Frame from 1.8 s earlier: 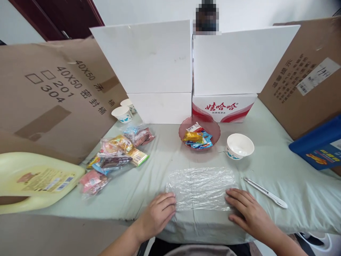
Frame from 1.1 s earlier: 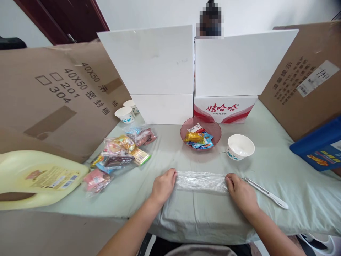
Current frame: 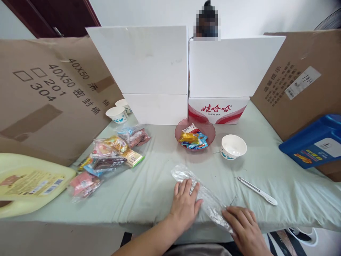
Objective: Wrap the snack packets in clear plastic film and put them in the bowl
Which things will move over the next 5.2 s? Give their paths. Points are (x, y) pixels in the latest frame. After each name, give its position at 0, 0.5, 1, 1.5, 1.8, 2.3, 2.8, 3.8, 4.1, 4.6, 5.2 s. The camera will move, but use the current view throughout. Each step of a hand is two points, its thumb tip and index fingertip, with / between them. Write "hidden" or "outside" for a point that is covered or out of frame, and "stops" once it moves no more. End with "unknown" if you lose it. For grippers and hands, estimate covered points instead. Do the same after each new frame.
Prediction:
clear plastic film sheet: (205, 198) (200, 191) (196, 186) (198, 183) (199, 185) (199, 187) (199, 192) (193, 178) (193, 178) (208, 173) (221, 160)
left hand: (199, 198)/(199, 184) (195, 207)/(202, 193) (188, 198)/(192, 187) (193, 176)/(196, 178) (194, 178)/(199, 176) (196, 183)/(199, 176) (200, 193)/(204, 180) (189, 176)/(194, 169) (187, 177)/(189, 176) (184, 173)/(187, 173) (188, 176)/(190, 173)
right hand: (230, 225)/(223, 213) (219, 202)/(211, 203) (194, 172)/(192, 170) (199, 173)/(197, 168) (206, 189)/(203, 180) (204, 221)/(195, 205) (201, 213)/(196, 209) (197, 172)/(196, 174) (199, 170)/(197, 169) (215, 177)/(208, 174) unknown

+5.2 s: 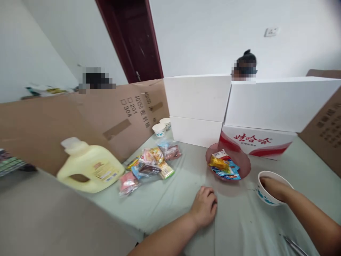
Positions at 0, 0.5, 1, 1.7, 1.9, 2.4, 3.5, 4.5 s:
clear plastic film sheet: (259, 200) (273, 191) stops
clear plastic film sheet: (172, 151) (173, 150) (219, 196) (226, 221) (226, 222) (214, 216) (225, 227) (213, 246)
red-brown snack packet: (173, 152) (173, 152) (219, 196) (225, 221) (225, 222) (216, 219) (224, 225) (198, 196)
white tongs: (295, 247) (295, 247) (295, 247) (262, 235) outside outside stops
left hand: (215, 207)/(218, 204) (176, 157)/(168, 145) (218, 205)/(221, 193) (220, 226)/(220, 207) (220, 223)/(222, 223) (189, 202)/(188, 202) (213, 235)/(218, 242) (199, 192)/(203, 193)

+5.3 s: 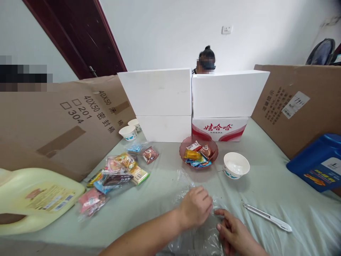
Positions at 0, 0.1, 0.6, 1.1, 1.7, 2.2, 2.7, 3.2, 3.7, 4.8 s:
clear plastic film sheet: (196, 228) (201, 220) (194, 226) (201, 226) (202, 228) (199, 210) (198, 210) (202, 211) (186, 209) (198, 206)
left hand: (210, 206)/(208, 206) (204, 220)/(205, 215) (191, 199)/(194, 190) (178, 196)/(182, 190) (162, 243)/(163, 252) (169, 198)/(169, 188) (174, 196)/(176, 193) (199, 225)/(206, 203) (172, 199)/(168, 181) (166, 198)/(168, 197)
right hand: (214, 224)/(212, 212) (215, 220)/(217, 202) (207, 212)/(202, 204) (216, 213)/(216, 191) outside (229, 205)/(227, 194) (222, 203)/(224, 193) (226, 188)/(225, 188) (204, 218)/(205, 195) (228, 203)/(228, 203)

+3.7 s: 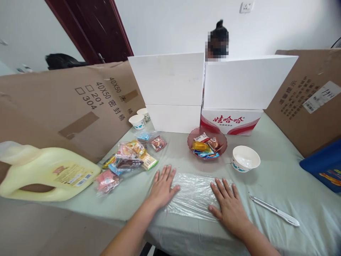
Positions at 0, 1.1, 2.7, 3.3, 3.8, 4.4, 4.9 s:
clear plastic film sheet: (193, 196) (205, 193) (216, 210) (206, 192) (208, 191) (215, 207) (212, 199)
left hand: (179, 185)/(176, 169) (174, 184)/(176, 183) (210, 218)/(217, 216) (205, 215)/(210, 201) (206, 196)/(208, 187) (212, 209)/(216, 201) (210, 208)/(217, 195)
right hand: (210, 205)/(211, 185) (235, 194)/(235, 194) (244, 249)/(236, 250) (203, 179)/(202, 180) (214, 194)/(210, 179) (221, 237)/(211, 225) (215, 216)/(211, 220)

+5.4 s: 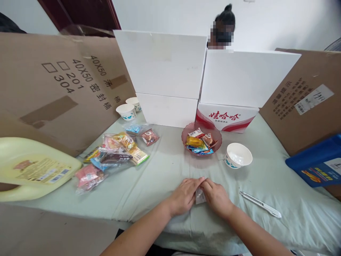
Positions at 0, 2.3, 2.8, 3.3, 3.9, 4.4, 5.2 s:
clear plastic film sheet: (200, 194) (238, 158) stops
clear plastic film sheet: (124, 141) (124, 141) (126, 142) (193, 178) (196, 184) (197, 184) (190, 186)
yellow snack packet: (125, 141) (125, 141) (127, 143) (193, 179) (196, 184) (197, 184) (192, 185)
white tongs: (261, 204) hidden hidden (252, 200) (253, 202) (254, 205) (254, 205)
left hand: (195, 194)/(204, 178) (145, 172)/(149, 165) (126, 136)/(119, 134) (193, 186)/(201, 179) (192, 190)/(192, 177) (185, 183)/(186, 184) (187, 202)/(189, 205)

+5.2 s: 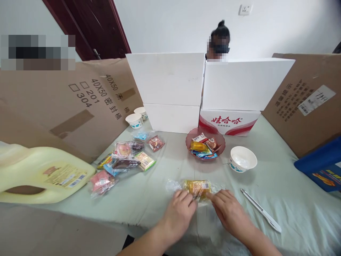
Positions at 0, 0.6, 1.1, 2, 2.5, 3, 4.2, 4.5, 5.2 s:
clear plastic film sheet: (196, 191) (196, 218) (200, 216) (201, 210) (203, 204) (204, 206) (202, 195) (206, 196) (202, 196)
yellow snack packet: (198, 189) (200, 197) (205, 197) (207, 152) stops
left hand: (193, 206)/(195, 209) (188, 195)/(191, 198) (201, 213)/(206, 195) (195, 193)/(194, 179) (191, 184)/(192, 170) (169, 247)/(183, 236) (176, 182)/(177, 176) (188, 183)/(191, 181) (195, 200)/(194, 180)
right hand: (216, 205)/(206, 198) (215, 236)/(216, 242) (214, 200)/(212, 184) (218, 212)/(222, 195) (210, 192)/(215, 173) outside/(229, 229) (231, 194)/(229, 187) (228, 195)/(225, 189) (210, 199)/(214, 181)

